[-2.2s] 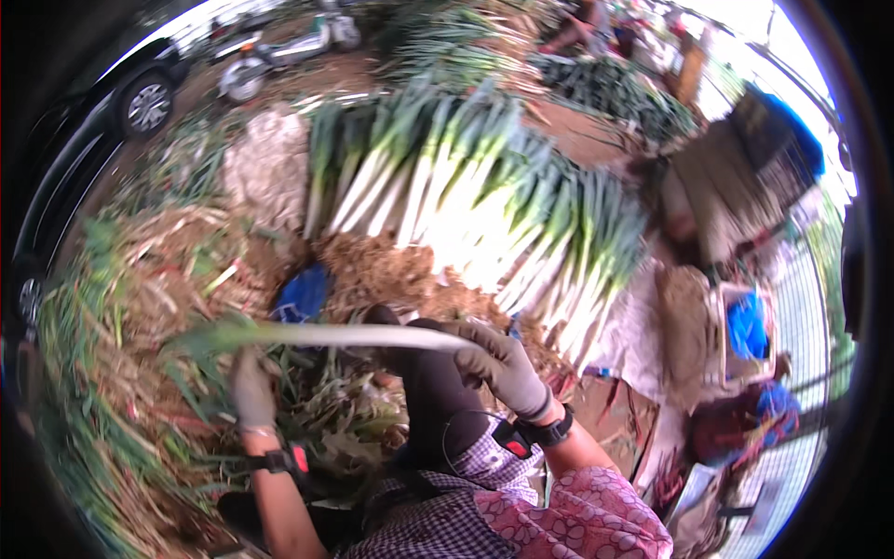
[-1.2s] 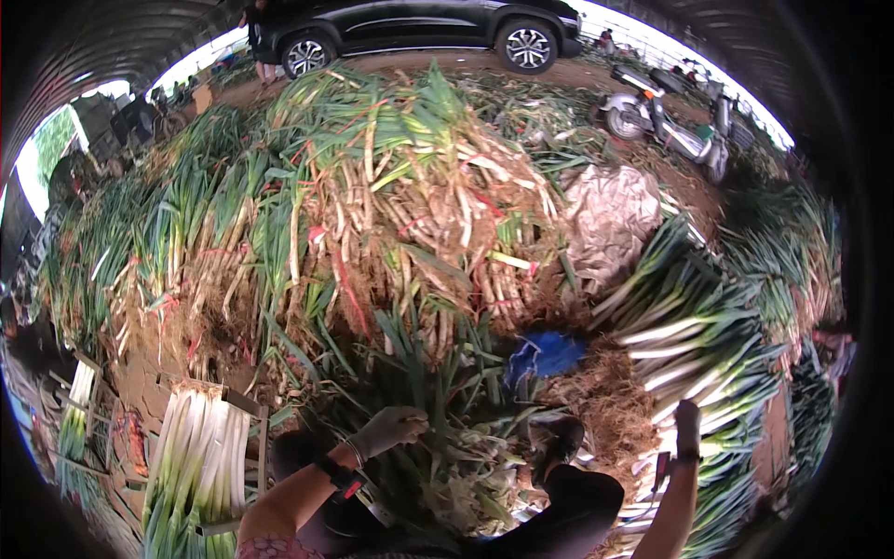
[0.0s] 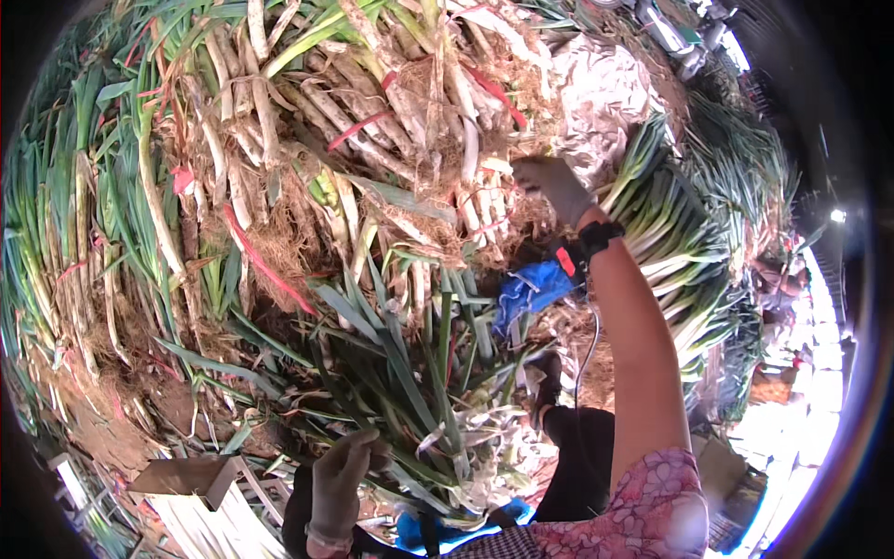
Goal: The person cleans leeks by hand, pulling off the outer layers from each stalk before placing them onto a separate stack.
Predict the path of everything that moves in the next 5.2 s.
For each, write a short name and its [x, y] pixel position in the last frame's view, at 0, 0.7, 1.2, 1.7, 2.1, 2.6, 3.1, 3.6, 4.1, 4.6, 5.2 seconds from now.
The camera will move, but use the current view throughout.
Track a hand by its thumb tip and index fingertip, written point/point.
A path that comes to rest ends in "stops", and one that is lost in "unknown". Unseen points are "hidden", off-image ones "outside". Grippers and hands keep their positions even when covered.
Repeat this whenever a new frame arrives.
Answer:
blue plastic bag: [535, 291] [568, 282] [556, 259] stops
bunch of leafy unpeeled leeks: outside outside outside outside outside [286, 46] [291, 42] [285, 57] [294, 72] [315, 36] [313, 67]
left hand: [363, 450]/[373, 437] [378, 448]/[383, 440] [373, 134]/[349, 119] [390, 30]/[316, 16] [354, 12]/[311, 32] [252, 75]/[235, 82] [318, 66]/[248, 71] [311, 80]/[286, 91] [315, 87]/[271, 89] [313, 48]/[252, 53] [249, 102]/[212, 119]
right hand: [518, 164]/[510, 165] [573, 295]/[581, 280] [578, 80]/[589, 84] outside [401, 28]/[408, 14] [308, 155]/[331, 106] outside outside outside [367, 38]/outside [329, 94]/[326, 84]

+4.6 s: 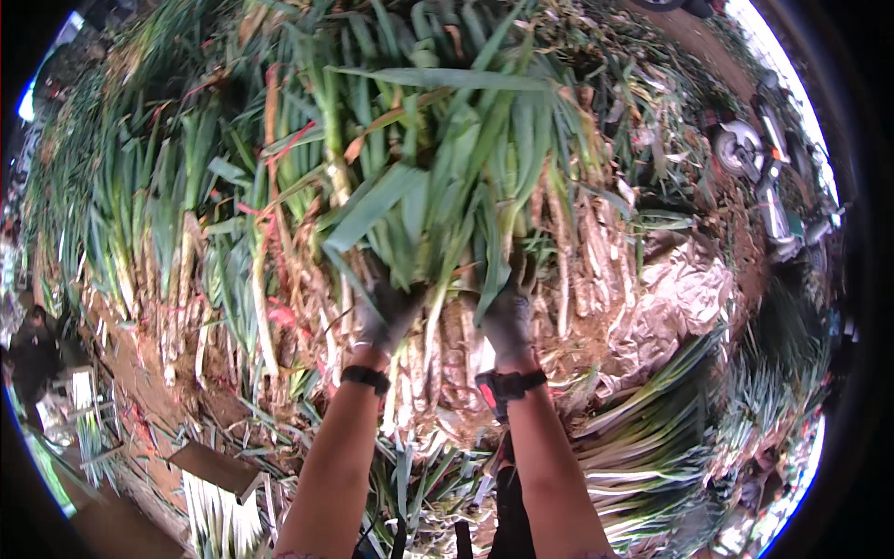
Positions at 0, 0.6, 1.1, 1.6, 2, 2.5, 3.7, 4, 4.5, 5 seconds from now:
bunch of leafy unpeeled leeks: [433, 238] [425, 263] [409, 313] [359, 315] [289, 290] stops
bunch of muddy unpeeled leeks: hidden hidden hidden [566, 181] [566, 181] [570, 194] [525, 227] [535, 237] [470, 277] [405, 326]
left hand: [423, 284]/[371, 248] [360, 288]/[324, 266] [367, 394]/[350, 376] [427, 462]/[425, 463] [555, 267]/[542, 254] [537, 276]/[549, 265] [465, 325]/[451, 299] [494, 330]/[503, 317] [391, 427]/[399, 423] [376, 458]/[373, 442]
right hand: [471, 292]/[517, 249] [424, 328]/[426, 307] [414, 419]/[417, 399] [477, 413]/[476, 390] [599, 264]/[619, 253] [578, 271]/[593, 238] [576, 293]/[576, 287] [556, 286]/[547, 273] [465, 410]/[462, 390] [410, 436]/[442, 403]

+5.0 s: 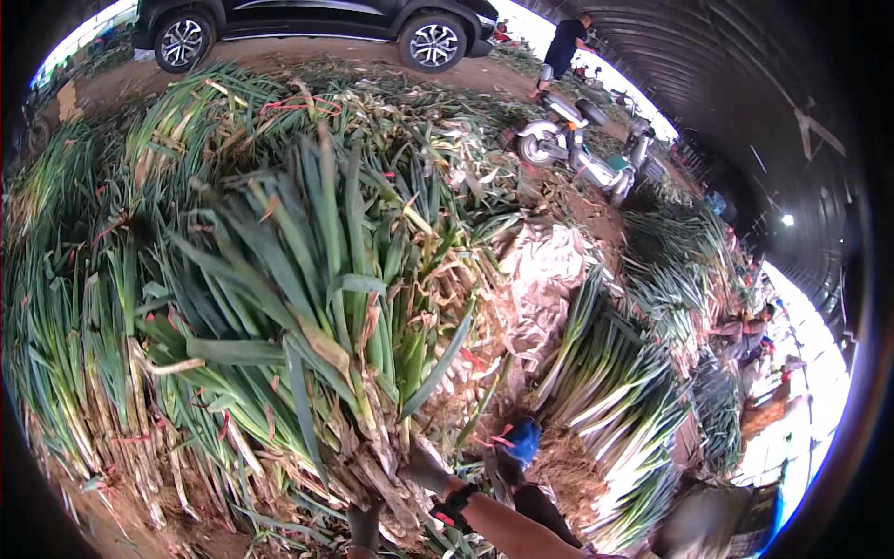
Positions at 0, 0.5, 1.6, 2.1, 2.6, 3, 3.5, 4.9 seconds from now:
bunch of muddy unpeeled leeks: [342, 370] [357, 386] [348, 402] stops
thick leek with broad leaves: hidden hidden [449, 259] [455, 271] [494, 441] [533, 538] outside outside
left hand: [383, 499]/[372, 490] [399, 498]/[385, 489] [375, 428]/[354, 404] [382, 423]/[359, 401] [461, 459]/[454, 440] [516, 517]/[521, 501] outside outside
right hand: [399, 467]/[407, 427] [421, 462]/[420, 426] [473, 303]/[485, 290] [468, 298]/[469, 291] [487, 522]/[484, 511] outside outside outside

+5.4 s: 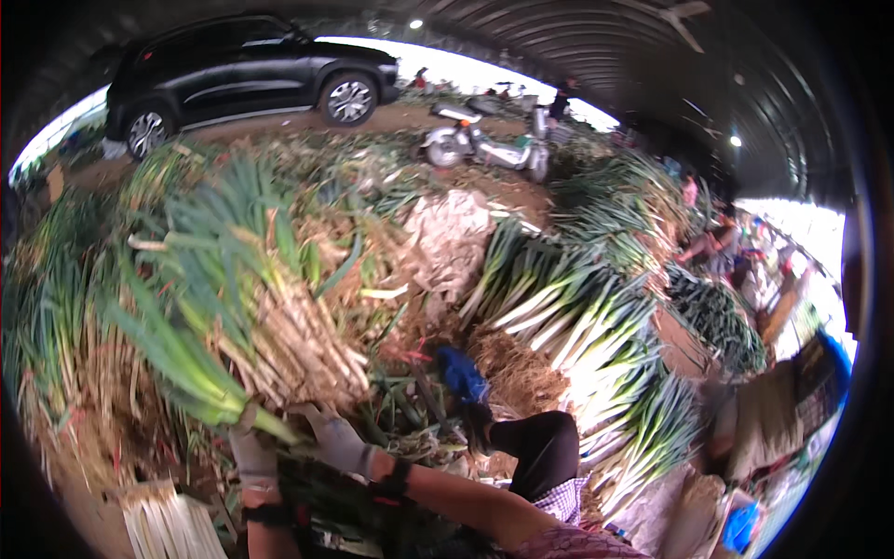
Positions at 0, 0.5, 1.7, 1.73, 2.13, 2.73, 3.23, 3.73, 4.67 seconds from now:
thick leek with broad leaves: [258, 418] [271, 399] [220, 413] [219, 418] [244, 400] [228, 405] [197, 410] [216, 402] [221, 411]
left hand: [252, 403]/[258, 395] [263, 404]/[266, 380] [211, 409]/[209, 403] [210, 412]/[208, 405] [225, 398]/[241, 388] [212, 399]/[226, 373] [179, 399]/[187, 386] [217, 398]/[222, 386] [210, 395]/[213, 391]
right hand: [303, 441]/[301, 413] [296, 422]/[291, 397] [411, 470]/[408, 456] [397, 462]/[395, 448] [285, 431]/[294, 426] [346, 417]/[330, 412] [441, 468]/[437, 466] [311, 439]/[315, 423] [320, 450]/[309, 421]

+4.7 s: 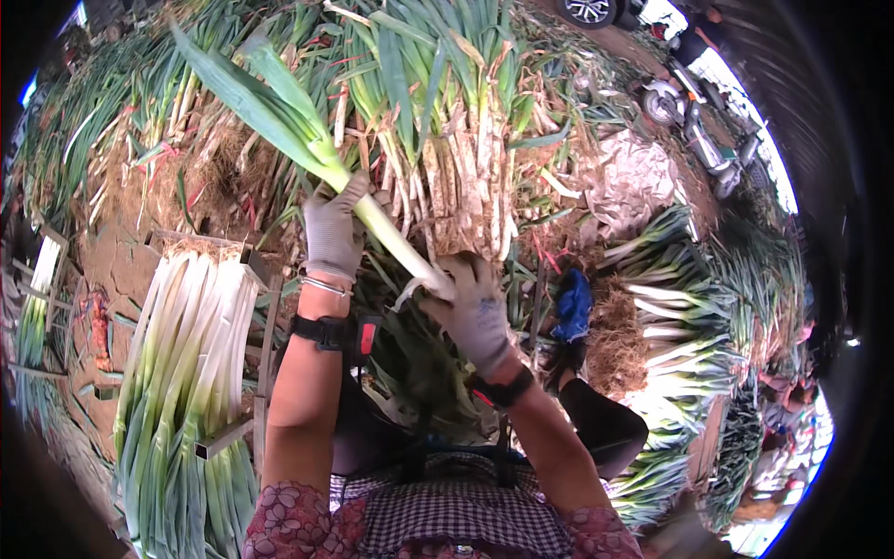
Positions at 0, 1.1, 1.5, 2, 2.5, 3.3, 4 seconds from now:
thick leek with broad leaves: [356, 198] [362, 185] [374, 213] [357, 193] [361, 209] [374, 233] [719, 227]
left hand: [357, 175]/[362, 173] [393, 187]/[395, 194] [386, 189]/[385, 193] [357, 161]/[362, 173] [354, 179]/[362, 188] [382, 214]/[390, 213] [668, 298]/[676, 266]
right hand: [439, 294]/[452, 260] [443, 320]/[440, 309] [458, 357]/[462, 334] [513, 401]/[520, 352] [552, 351]/[519, 343] [473, 368]/[469, 353] [622, 352]/[618, 341]

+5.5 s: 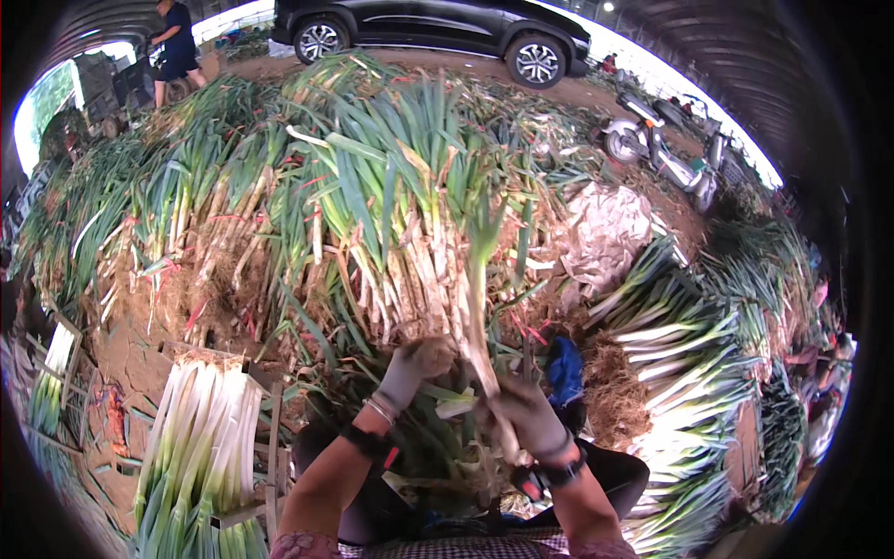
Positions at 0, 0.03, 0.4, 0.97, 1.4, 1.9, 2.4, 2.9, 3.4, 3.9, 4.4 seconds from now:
slender leek with long leaves: [476, 300] [487, 309] [435, 314] [376, 336] [375, 343] [375, 347] [377, 346] [347, 343] [351, 342] [359, 340] [346, 335]
left hand: [430, 343]/[445, 342] [427, 335]/[446, 335] [415, 301]/[429, 292] [362, 320]/[363, 308] [361, 317]/[358, 309] [357, 321]/[361, 309] [377, 325]/[382, 317] [330, 309]/[351, 312] [334, 321]/[363, 324] [365, 326]/[378, 312] [334, 319]/[363, 312]
right hand: [490, 397]/[475, 388] [496, 418]/[480, 405] [477, 470]/[465, 450] [375, 352]/[384, 336] [380, 362]/[384, 343] [388, 397]/[384, 384] [374, 349]/[384, 327] [450, 453]/[452, 445] [391, 377]/[391, 376] [377, 371]/[388, 364] [404, 374]/[396, 376]

